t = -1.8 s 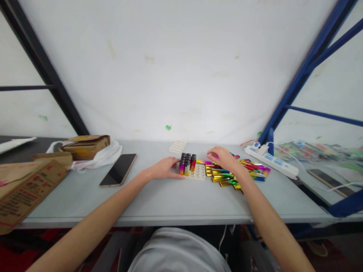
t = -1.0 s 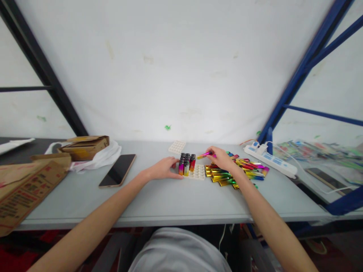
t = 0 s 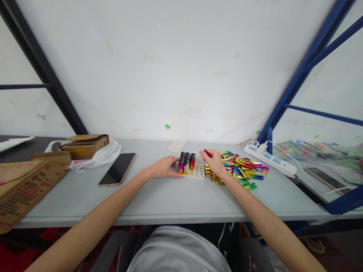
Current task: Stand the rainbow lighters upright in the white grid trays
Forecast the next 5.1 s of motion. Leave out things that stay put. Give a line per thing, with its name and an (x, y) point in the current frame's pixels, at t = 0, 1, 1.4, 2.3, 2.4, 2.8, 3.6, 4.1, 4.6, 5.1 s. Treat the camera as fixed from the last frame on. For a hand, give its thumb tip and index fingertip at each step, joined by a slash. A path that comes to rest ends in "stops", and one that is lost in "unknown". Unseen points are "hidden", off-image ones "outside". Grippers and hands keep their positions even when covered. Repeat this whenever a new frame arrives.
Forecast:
pink and gold lighter: (208, 154) (206, 156) (203, 153) (194, 165) stops
pink and gold lighter: hidden hidden hidden hidden hidden (218, 154) (208, 154) (206, 148) (209, 152) (209, 155)
right hand: (200, 151)/(206, 160) (199, 155)/(204, 161) (200, 152)/(202, 157) (194, 164)/(198, 167) (192, 166)/(196, 168) (212, 154)/(211, 154) (207, 156)/(207, 156) (206, 151)/(205, 148) (209, 145)/(206, 150) (205, 148)/(209, 157)

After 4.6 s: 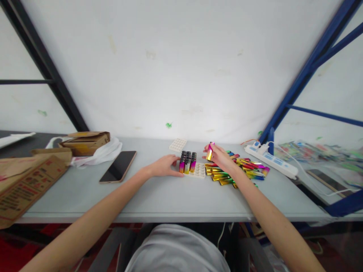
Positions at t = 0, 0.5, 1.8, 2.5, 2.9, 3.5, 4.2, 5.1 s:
pink and gold lighter: (210, 152) (210, 154) (207, 154) (194, 167) stops
red and gold lighter: hidden hidden hidden hidden hidden (214, 157) (208, 151) (208, 155)
right hand: (211, 144)/(207, 149) (206, 147)/(210, 156) (202, 152)/(201, 154) (193, 166)/(195, 164) (195, 164)/(195, 157) (210, 160)/(210, 156) (206, 150)/(206, 144) (205, 145)/(209, 159)

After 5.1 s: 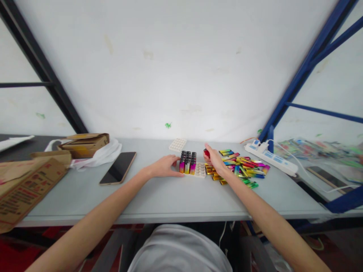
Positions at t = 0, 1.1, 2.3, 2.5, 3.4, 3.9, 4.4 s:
red and gold lighter: (208, 154) (205, 154) (199, 157) stops
green and gold lighter: hidden hidden hidden (224, 152) (219, 144) (213, 149) (210, 152)
right hand: (205, 144)/(209, 158) (205, 145)/(199, 153) (220, 148)/(217, 146) (224, 152)/(222, 148) (217, 145)/(214, 144) (210, 144)/(208, 149) (208, 145)/(211, 157)

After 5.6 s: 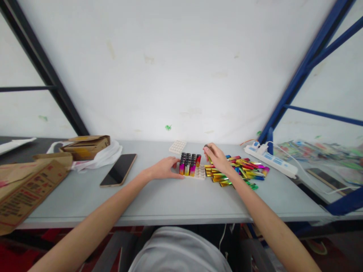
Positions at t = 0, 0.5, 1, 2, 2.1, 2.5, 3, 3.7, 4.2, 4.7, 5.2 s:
green and gold lighter: (207, 153) (200, 162) stops
red and gold lighter: hidden hidden hidden (213, 165) (212, 164) (208, 153) (210, 154) (211, 155) (211, 156) (211, 154) (199, 165)
right hand: (205, 148)/(204, 151) (199, 160)/(201, 160) (198, 160)/(201, 161) (214, 166)/(214, 166) (213, 164)/(214, 164) (209, 153)/(209, 151) (207, 148)/(207, 150) (205, 154)/(211, 160) (204, 156)/(210, 161) (205, 151)/(206, 155) (200, 161)/(201, 160)

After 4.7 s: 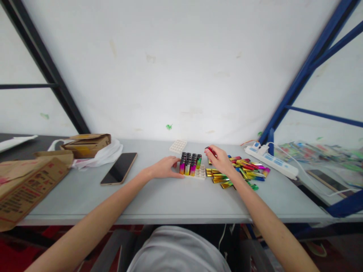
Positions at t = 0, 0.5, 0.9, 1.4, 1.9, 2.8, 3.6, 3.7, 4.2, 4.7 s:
red and gold lighter: (212, 153) (200, 165) stops
blue and gold lighter: hidden hidden hidden hidden (211, 157) (214, 149) (211, 154) (211, 154) (209, 151) (199, 167)
right hand: (206, 150)/(207, 155) (200, 160)/(202, 160) (199, 163)/(202, 161) (197, 166)/(202, 165) (208, 156)/(210, 153) (208, 146)/(208, 152) (204, 152)/(209, 160) (205, 152)/(209, 160) (206, 150)/(205, 152) (197, 167)/(197, 163)

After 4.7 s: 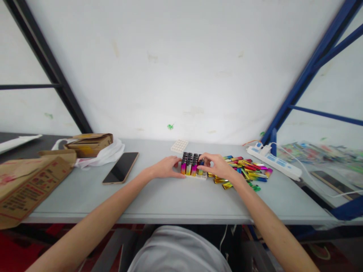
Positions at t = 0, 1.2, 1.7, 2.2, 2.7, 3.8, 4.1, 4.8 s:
blue and gold lighter: hidden (225, 159) (223, 158) (217, 151) (211, 156) (213, 156) (211, 153) (202, 169)
right hand: (198, 167)/(199, 163) (222, 162)/(220, 160) (224, 161)/(221, 157) (215, 153)/(212, 150) (209, 149)/(206, 156) (206, 155)/(213, 161) (205, 151)/(207, 156) (200, 168)/(202, 163)

